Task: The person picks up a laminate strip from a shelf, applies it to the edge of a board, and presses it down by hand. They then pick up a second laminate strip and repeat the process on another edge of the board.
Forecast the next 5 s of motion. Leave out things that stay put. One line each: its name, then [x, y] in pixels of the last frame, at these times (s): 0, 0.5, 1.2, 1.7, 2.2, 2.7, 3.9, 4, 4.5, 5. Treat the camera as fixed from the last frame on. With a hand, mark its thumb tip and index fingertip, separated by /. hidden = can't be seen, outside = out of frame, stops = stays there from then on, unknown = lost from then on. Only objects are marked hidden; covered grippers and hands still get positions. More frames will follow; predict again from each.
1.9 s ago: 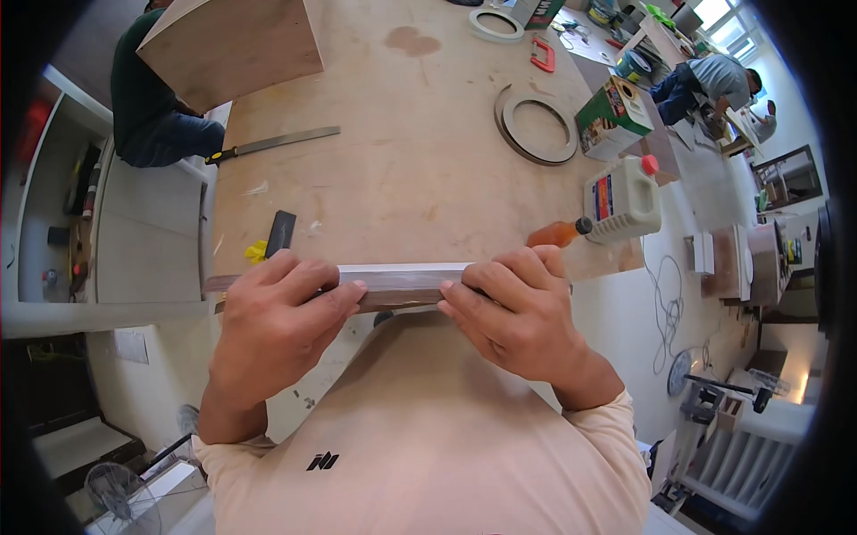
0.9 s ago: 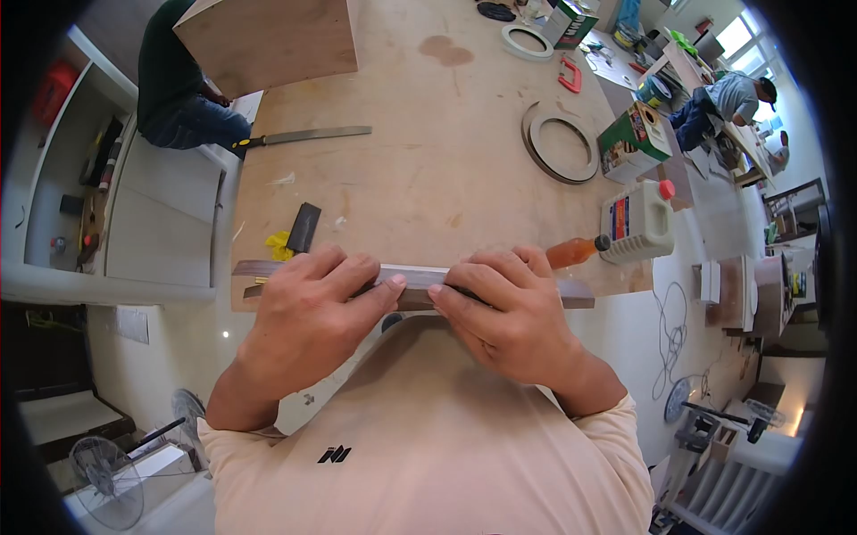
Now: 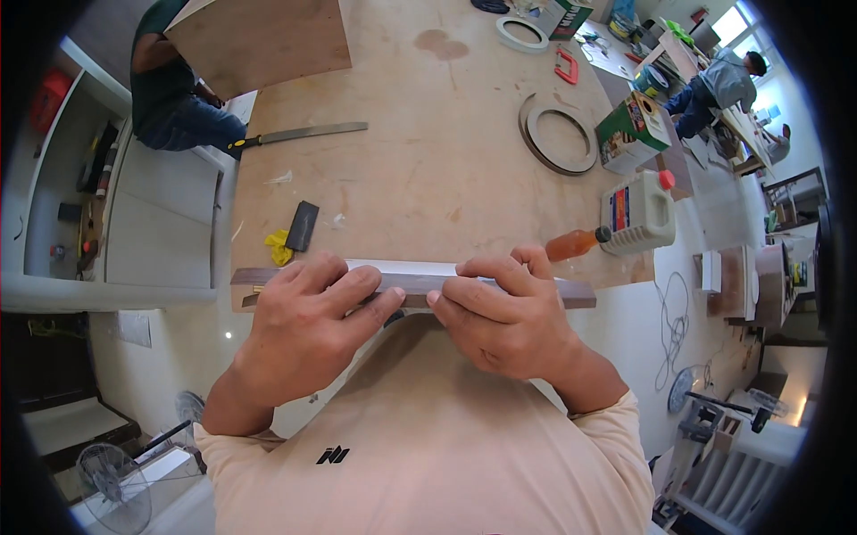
white board with wood-grain edge strip: [412, 280] [420, 284] [400, 286] [359, 284] [350, 282] [341, 275] [357, 286] [357, 287] [353, 289] [367, 287]
left hand: [366, 313]/[393, 294] [371, 315]/[392, 296] [353, 304]/[363, 282] [280, 296]/[287, 279] [260, 295]/[268, 279] [262, 286]/[271, 272] [277, 330]/[273, 319] [278, 330]/[272, 319] [286, 329]/[274, 319] [309, 335]/[313, 315]
right hand: [457, 310]/[443, 301] [459, 317]/[462, 289] [448, 313]/[437, 294] [442, 305]/[430, 291] [434, 302]/[424, 287] [405, 305]/[382, 278] [408, 348]/[375, 324] [407, 351]/[377, 323] [384, 354]/[354, 322] [400, 352]/[370, 321]

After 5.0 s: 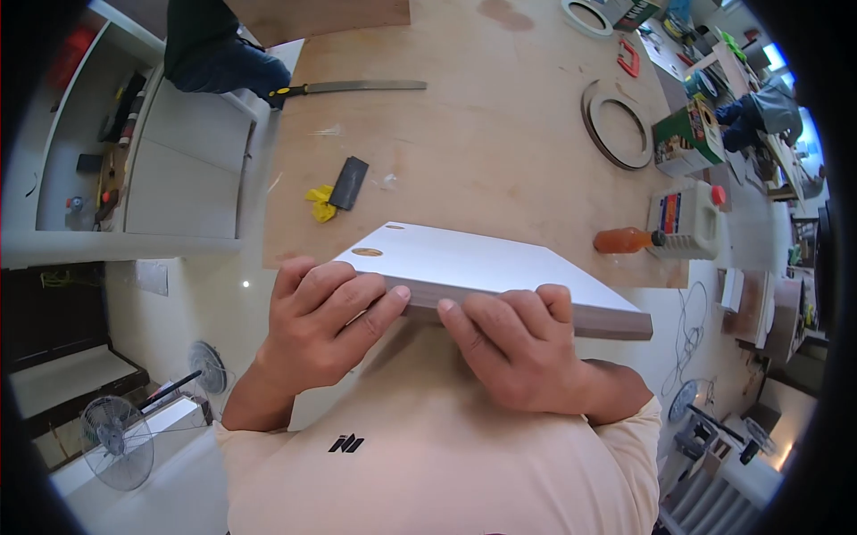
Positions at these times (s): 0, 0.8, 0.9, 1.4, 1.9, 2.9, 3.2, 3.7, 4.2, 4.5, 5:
white board with wood-grain edge strip: [458, 269] [477, 266] [478, 265] [456, 260] [420, 258] [521, 270] [514, 293] [501, 300] [510, 310] [510, 318] [521, 298]
left hand: [381, 316]/[391, 295] [419, 314]/[430, 302] [421, 311]/[432, 301] [411, 298]/[427, 277] [333, 293]/[316, 294] [441, 319]/[425, 306] [437, 344]/[441, 322] [439, 340]/[441, 321] [433, 335]/[444, 321] [426, 336]/[437, 330] [435, 316]/[440, 305]
right hand: [482, 342]/[462, 309] [500, 339]/[491, 311] [501, 337]/[492, 309] [505, 325]/[491, 288] [479, 310]/[458, 273] [637, 315]/[638, 282] [590, 307]/[578, 287] [522, 323]/[493, 307] [488, 314]/[466, 301] [479, 322]/[458, 306] [481, 310]/[457, 292]

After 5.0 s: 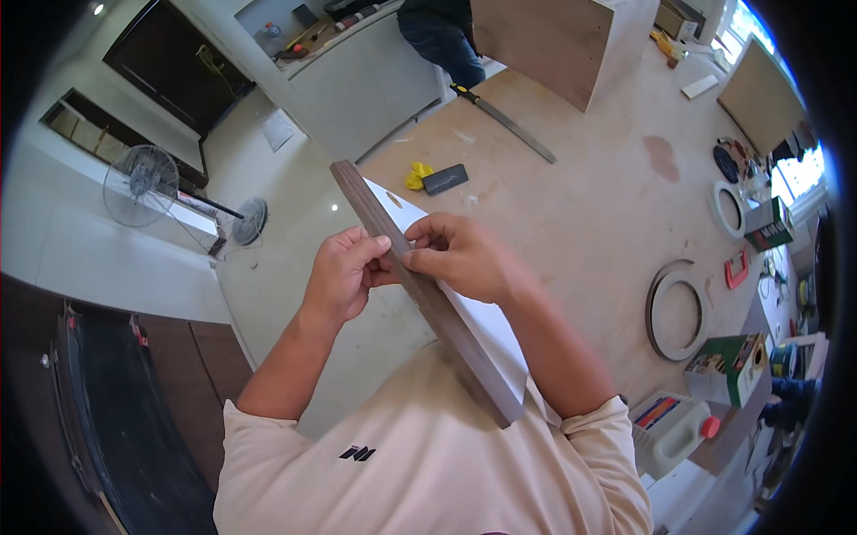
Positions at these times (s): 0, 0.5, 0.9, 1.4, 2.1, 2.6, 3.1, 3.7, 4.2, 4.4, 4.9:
white board with wood-grain edge strip: [445, 288] [440, 295] [430, 303] [435, 296] [445, 301] [440, 296] [439, 298] [454, 286] [440, 232] [428, 234] [427, 240]
left hand: [383, 235]/[394, 239] [382, 256]/[398, 264] [382, 262]/[395, 269] [383, 258]/[396, 262] [380, 265]/[388, 271] [380, 267]/[386, 269] [379, 267]/[394, 266] [393, 264]/[404, 263] [403, 214]/[411, 205] [418, 205]/[430, 204] [415, 231]/[433, 220]
right hand: [409, 257]/[412, 245] [413, 254]/[408, 246] [408, 262]/[401, 254] [416, 254]/[408, 250] [403, 269]/[403, 248] [413, 259]/[409, 252] [403, 273]/[416, 265] [425, 249]/[429, 254] [447, 260]/[480, 245] [436, 262]/[472, 250] [438, 272]/[451, 253]

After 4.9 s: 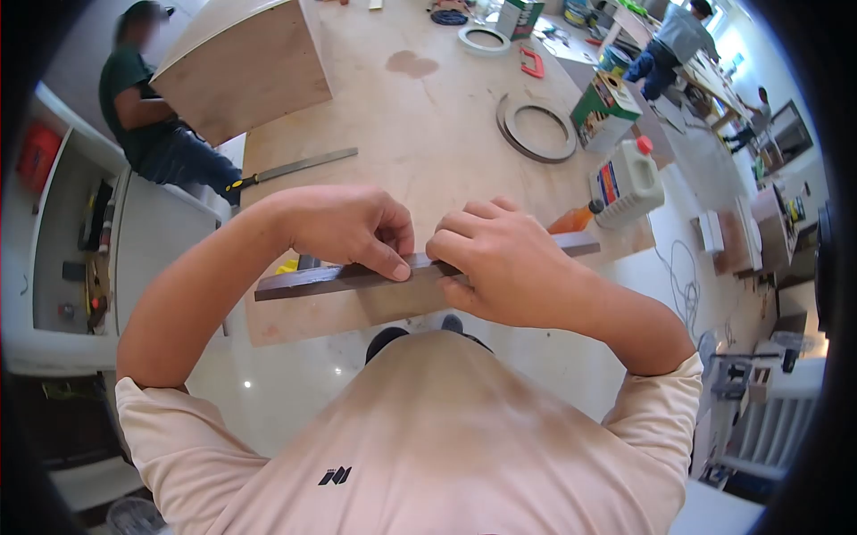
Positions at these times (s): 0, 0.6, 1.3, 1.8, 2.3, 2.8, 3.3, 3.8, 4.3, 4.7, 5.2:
white board with wood-grain edge strip: [418, 276] [429, 291] [423, 265] [401, 256] [411, 281] [402, 279] [404, 268] [410, 281] [410, 276] [408, 268] [408, 265]
left hand: [405, 282]/[394, 262] [402, 305]/[404, 269] [395, 283]/[403, 241] [397, 235]/[398, 241] [403, 270]/[408, 276] [348, 271]/[379, 272] [336, 315]/[359, 284] [339, 323]/[367, 308] [338, 319]/[366, 302] [339, 315]/[362, 292] [337, 316]/[362, 288]
right hand: [456, 282]/[448, 258] [456, 289]/[453, 266] [452, 266]/[446, 244] [454, 260]/[476, 254] [437, 293]/[442, 298] [424, 279]/[425, 285] [413, 299]/[421, 304] [432, 331]/[424, 333] [435, 329]/[427, 329] [434, 310]/[429, 315] [442, 295]/[430, 299]

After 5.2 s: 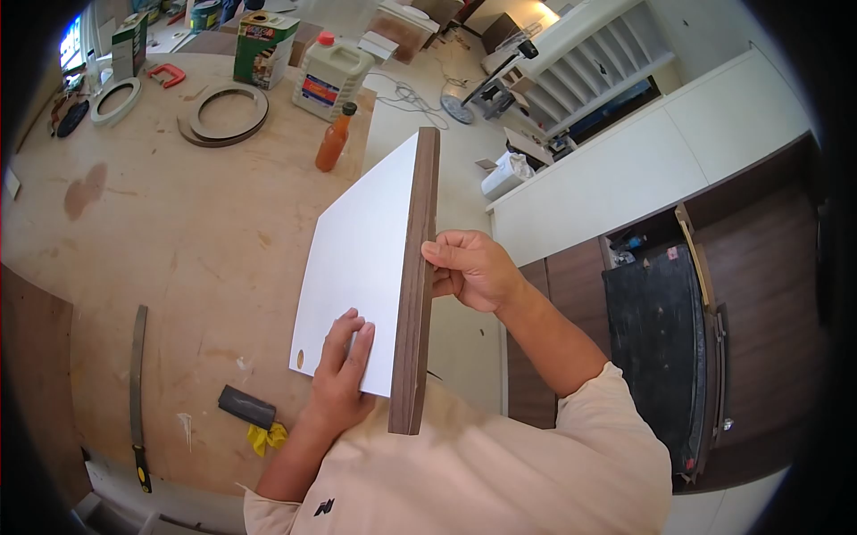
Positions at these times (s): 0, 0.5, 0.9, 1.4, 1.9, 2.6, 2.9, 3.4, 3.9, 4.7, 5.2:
white board with wood-grain edge strip: [368, 270] [369, 273] [364, 269] [355, 268] [360, 268] [360, 267] [355, 266] [354, 264] [356, 263] [349, 261] [347, 258]
left hand: [374, 371]/[373, 325] [391, 238]/[381, 263] [388, 232]/[376, 243] [383, 230]/[366, 239] [390, 231]/[371, 241] [391, 223]/[369, 235] [387, 219]/[365, 233] [385, 217]/[368, 224] [389, 197]/[370, 199] [379, 196]/[365, 198] [344, 370]/[324, 318]
right hand: [430, 242]/[418, 258] [426, 239]/[420, 257] [420, 237]/[419, 256] [413, 232]/[408, 249] [419, 233]/[418, 252] [412, 212]/[392, 235] [409, 208]/[387, 232] [417, 203]/[390, 223] [418, 188]/[410, 206] [407, 188]/[390, 204] [402, 242]/[403, 227]

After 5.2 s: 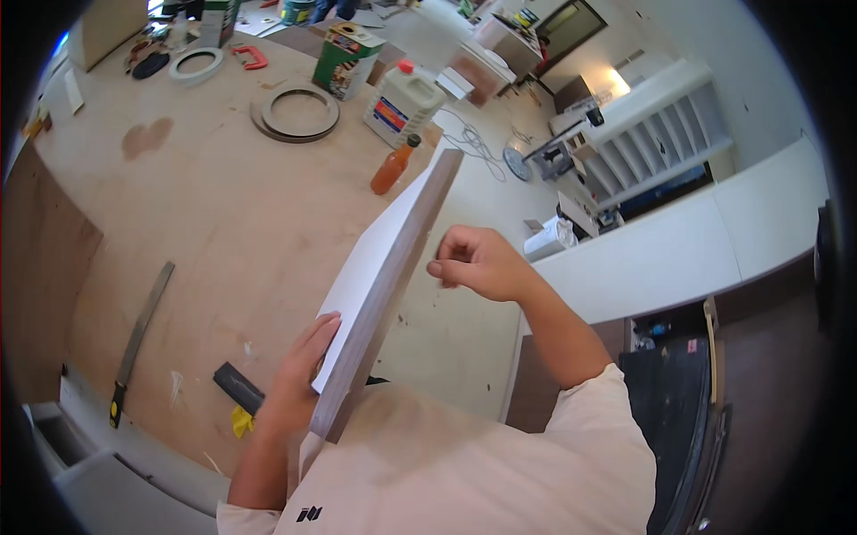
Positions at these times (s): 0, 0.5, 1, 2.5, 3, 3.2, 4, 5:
white board with wood-grain edge strip: [378, 281] [396, 299] [392, 298] [381, 331] [374, 329] [367, 330] [356, 334] [334, 341]
left hand: [345, 382]/[341, 329] [375, 384]/[367, 336] [374, 384]/[366, 334] [363, 378]/[364, 341] [367, 375]/[355, 342] [361, 373]/[353, 342] [354, 375]/[351, 342] [346, 409]/[341, 405]
right hand: [432, 280]/[437, 266] [466, 250]/[442, 243] [459, 239]/[448, 242] [427, 357]/[408, 359] [414, 370]/[405, 373] [411, 384]/[400, 388] [408, 391]/[388, 399] [390, 381]/[379, 395]

